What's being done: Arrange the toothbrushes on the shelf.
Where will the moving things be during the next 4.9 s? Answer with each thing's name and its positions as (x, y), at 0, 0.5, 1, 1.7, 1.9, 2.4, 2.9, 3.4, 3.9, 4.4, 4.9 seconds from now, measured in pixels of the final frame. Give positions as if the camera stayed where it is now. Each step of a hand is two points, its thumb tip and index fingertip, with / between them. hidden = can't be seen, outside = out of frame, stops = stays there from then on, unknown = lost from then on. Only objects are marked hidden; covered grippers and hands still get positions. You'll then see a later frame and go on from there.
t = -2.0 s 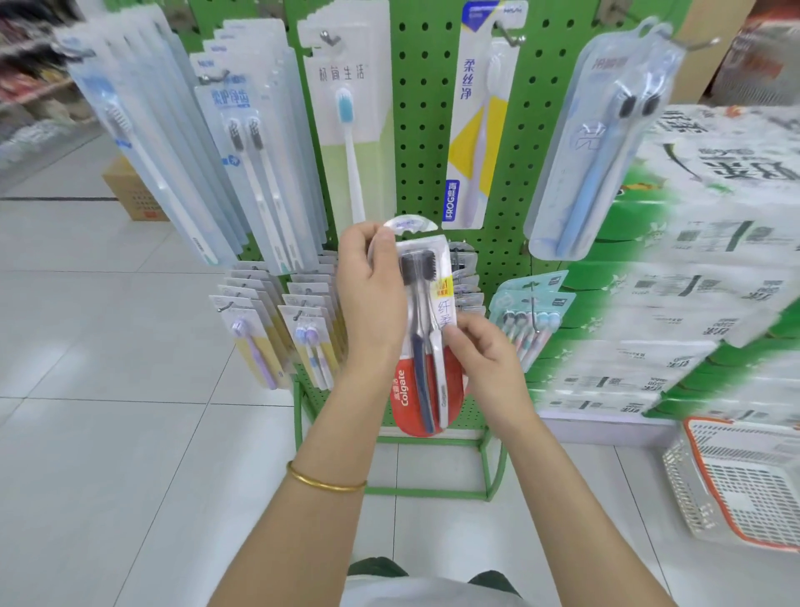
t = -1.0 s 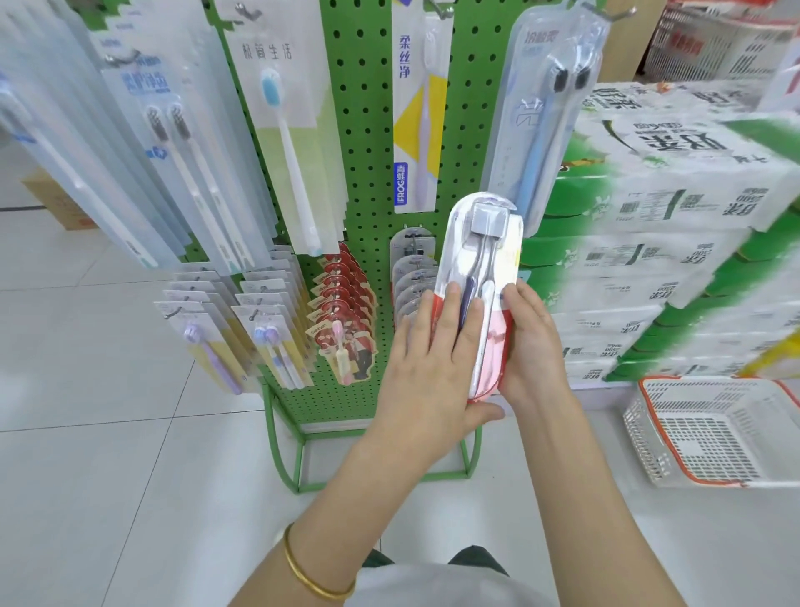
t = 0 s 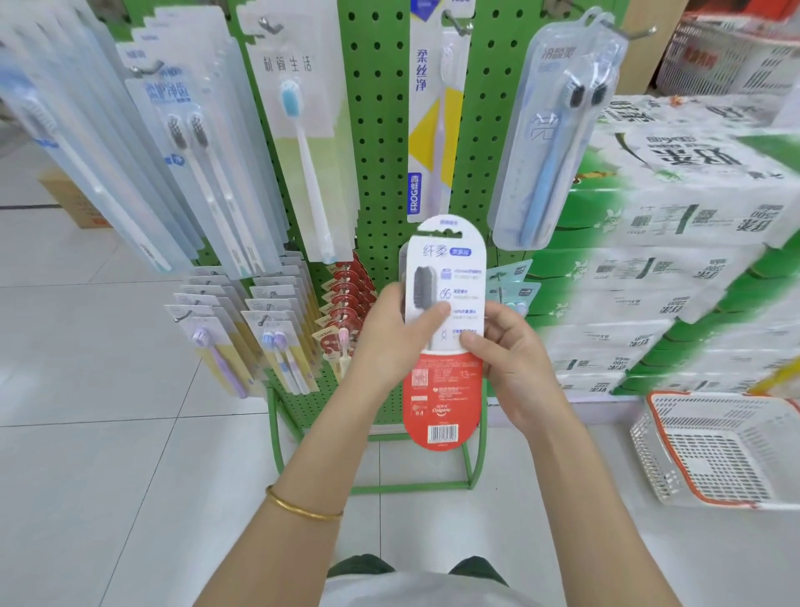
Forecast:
red and white Colgate toothbrush twin pack: (444, 333) (450, 377) (480, 374) (436, 359) (435, 351) (431, 343) (430, 340) stops
red and white Colgate toothbrush twin pack: (422, 253) (422, 253) (422, 253) (422, 253) (422, 253) (422, 253) (422, 253) (422, 244) (422, 245) (402, 249) (397, 258)
left hand: (448, 299)/(435, 287) (424, 282)/(438, 279) (400, 303)/(406, 287) (395, 316)/(403, 303) (398, 314)/(406, 298) (396, 307)/(406, 292) (400, 295)/(414, 282) (395, 254)/(406, 241) (400, 256)/(413, 250) (386, 264)/(394, 259) (387, 297)/(389, 265)
right hand: (456, 336)/(460, 308) (459, 357)/(414, 341) (465, 388)/(467, 352) (399, 370)/(446, 361) (400, 365)/(448, 352) (400, 356)/(453, 341) (415, 361)/(463, 337) (445, 329)/(459, 306) stops

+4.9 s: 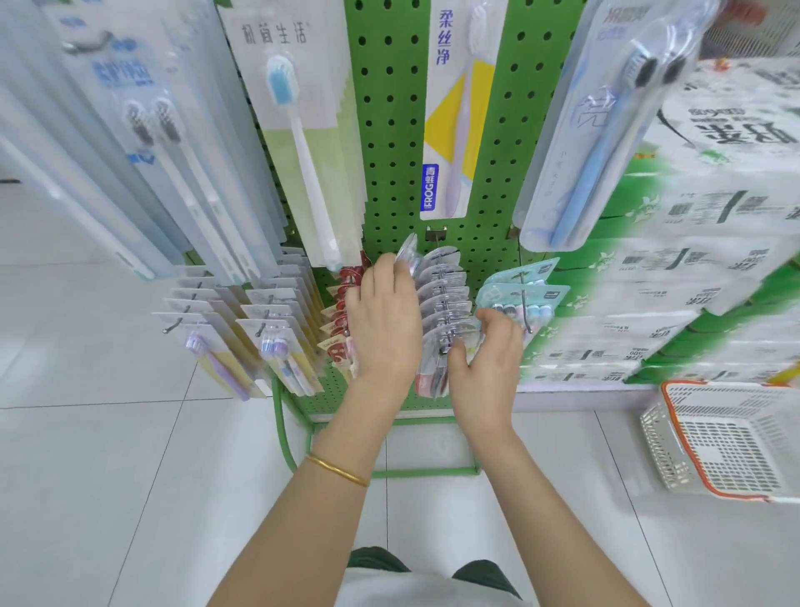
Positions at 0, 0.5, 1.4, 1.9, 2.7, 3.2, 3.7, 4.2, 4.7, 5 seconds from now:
red and white Colgate toothbrush twin pack: (408, 260) (405, 285) (509, 350) (511, 341) (477, 376) (465, 409) (479, 433) (459, 411) (451, 369) (450, 357)
left hand: (397, 307)/(399, 271) (363, 263)/(375, 238) (539, 369)/(507, 288) (517, 458)/(509, 317) (468, 410)/(484, 389) (426, 284)/(425, 293) (445, 315)/(457, 315) (418, 336)/(428, 325) stops
right hand: (460, 344)/(477, 312) (419, 322)/(441, 289) (529, 327)/(529, 338) (544, 316)/(492, 308) (488, 336)/(482, 329) (477, 367)/(463, 354) (502, 390)/(426, 377) (428, 402)/(479, 371) (414, 380)/(475, 357) (415, 369)/(473, 344)

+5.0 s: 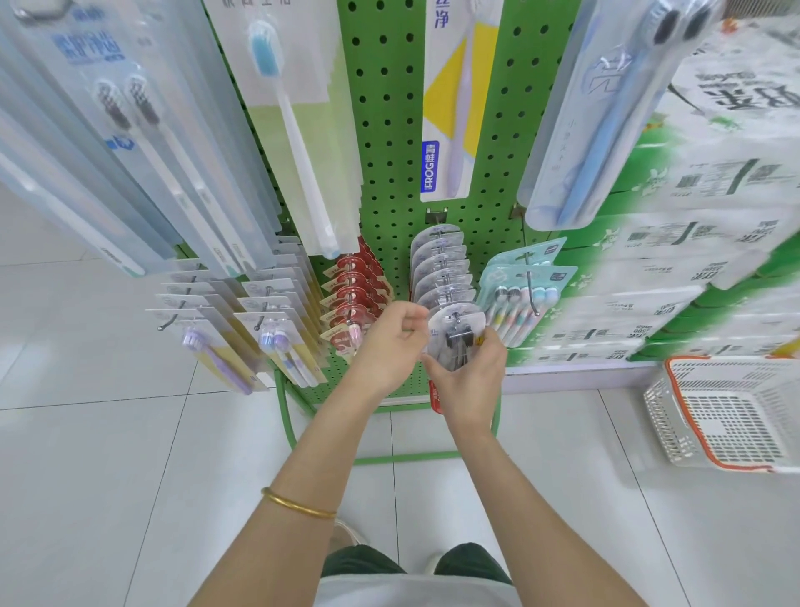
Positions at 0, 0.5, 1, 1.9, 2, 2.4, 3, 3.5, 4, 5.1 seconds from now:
red and white Colgate toothbrush twin pack: (455, 343) (452, 331) (451, 336) (439, 336) stops
red and yellow Canban toothbrush pack: (345, 339) (345, 339) (345, 339) (346, 352) (345, 349) (342, 374) (349, 448) (408, 486) (406, 494) (387, 470)
left hand: (426, 323)/(430, 309) (420, 324)/(423, 303) (419, 336)/(421, 313) (296, 363)/(309, 346) (293, 358)/(305, 343) (294, 360)/(307, 347) (358, 387)/(361, 393) (396, 404)/(374, 398) (412, 483)/(392, 433) (380, 487)/(381, 475)
right hand: (419, 357)/(478, 329) (419, 341)/(481, 318) (421, 352)/(487, 324) (369, 312)/(365, 302) (363, 313)/(361, 312) (366, 321)/(364, 328) (384, 358)/(378, 371) (426, 432)/(421, 447) (432, 452)/(424, 462) (436, 447)/(435, 455)

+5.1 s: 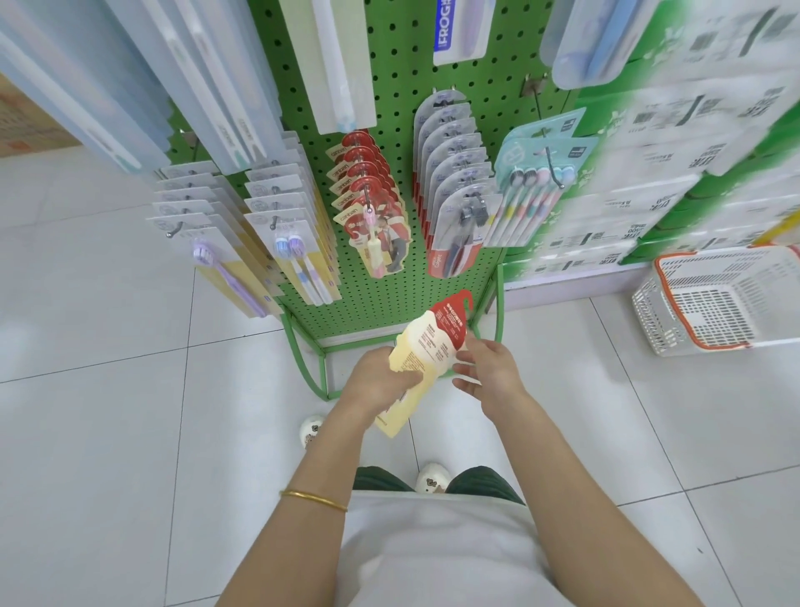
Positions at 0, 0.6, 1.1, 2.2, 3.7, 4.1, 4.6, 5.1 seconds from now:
red and yellow Canban toothbrush pack: (421, 359) (429, 328) (421, 292) (372, 257) (370, 244) stops
red and yellow Canban toothbrush pack: (378, 238) (378, 238) (378, 238) hidden (428, 261) (461, 301) (444, 309) (447, 309)
left hand: (418, 373)/(417, 364) (423, 324)/(398, 329) (417, 245)/(427, 264) (368, 235)/(357, 214) (399, 263)/(396, 251) (469, 257)/(449, 235) (438, 213)/(428, 217) (435, 234)/(382, 200)
right hand: (466, 334)/(464, 343) (457, 315)/(462, 304) (416, 314)/(423, 302) (392, 236)/(388, 233) (434, 210)/(429, 216) (496, 220)/(490, 225) (476, 253)/(470, 271) (458, 248)/(451, 264)

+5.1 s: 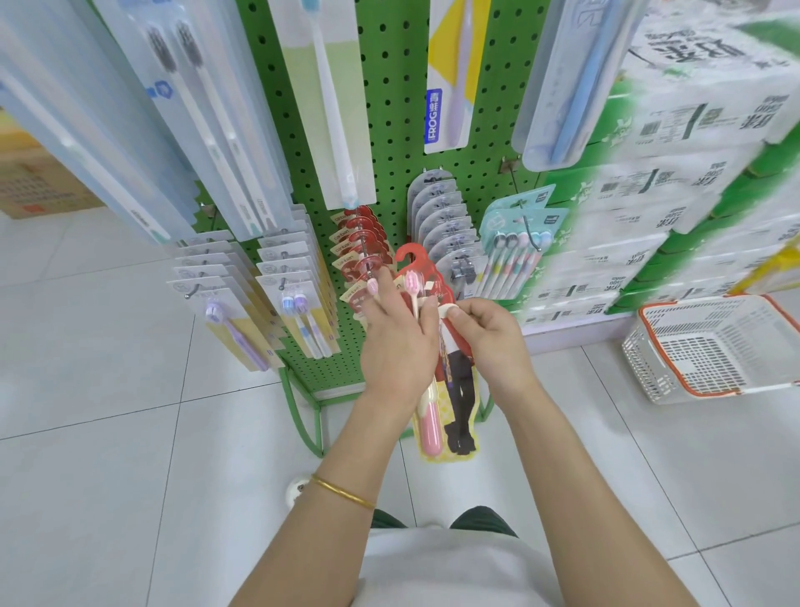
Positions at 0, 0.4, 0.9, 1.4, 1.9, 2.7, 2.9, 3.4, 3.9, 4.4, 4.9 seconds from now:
red and yellow Canban toothbrush pack: (441, 360) (484, 294) (467, 277) (458, 299) (443, 338) (435, 360) (417, 360) (379, 335) (363, 302) (358, 289) (368, 299)
left hand: (429, 293)/(380, 264) (499, 381)/(451, 292) (440, 350)/(444, 289) (449, 322)/(449, 325) (413, 251)/(410, 241) (411, 287)/(423, 278) (398, 295)/(410, 285) (345, 292)/(345, 267) (342, 288)/(346, 263) (342, 287)/(346, 265) (344, 295)/(354, 272)
right hand: (449, 305)/(444, 320) (517, 265)/(507, 277) (495, 254)/(479, 260) (476, 282)/(470, 269) (456, 322)/(447, 312) (440, 339)/(413, 325) (412, 371)/(396, 327) (349, 332)/(383, 290) (338, 309)/(388, 285) (345, 291)/(388, 278) (392, 242)/(385, 225)

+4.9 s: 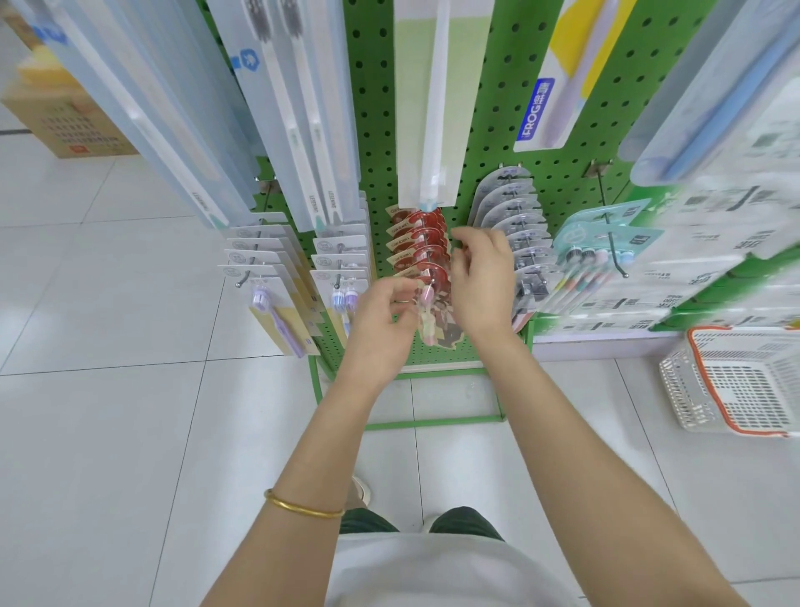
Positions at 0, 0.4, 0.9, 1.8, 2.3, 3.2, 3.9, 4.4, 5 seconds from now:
red and yellow Canban toothbrush pack: (422, 240) (420, 242) (456, 263) (533, 340) (520, 380) (576, 332) (559, 299) (514, 340) (493, 387)
left hand: (407, 305)/(421, 282) (400, 305)/(413, 282) (412, 306)/(422, 282) (526, 307)/(480, 272) (516, 298)/(507, 310) (583, 406)/(539, 303) (532, 376)/(546, 326) (507, 279)/(494, 270) (477, 291)/(490, 299)
right hand: (463, 249)/(456, 228) (437, 227)/(431, 226) (469, 230)/(462, 234) (563, 272)/(560, 271) (549, 322)/(539, 343) (601, 296)/(592, 305) (572, 302)/(578, 304) (532, 336)/(538, 326) (509, 376)/(472, 348)

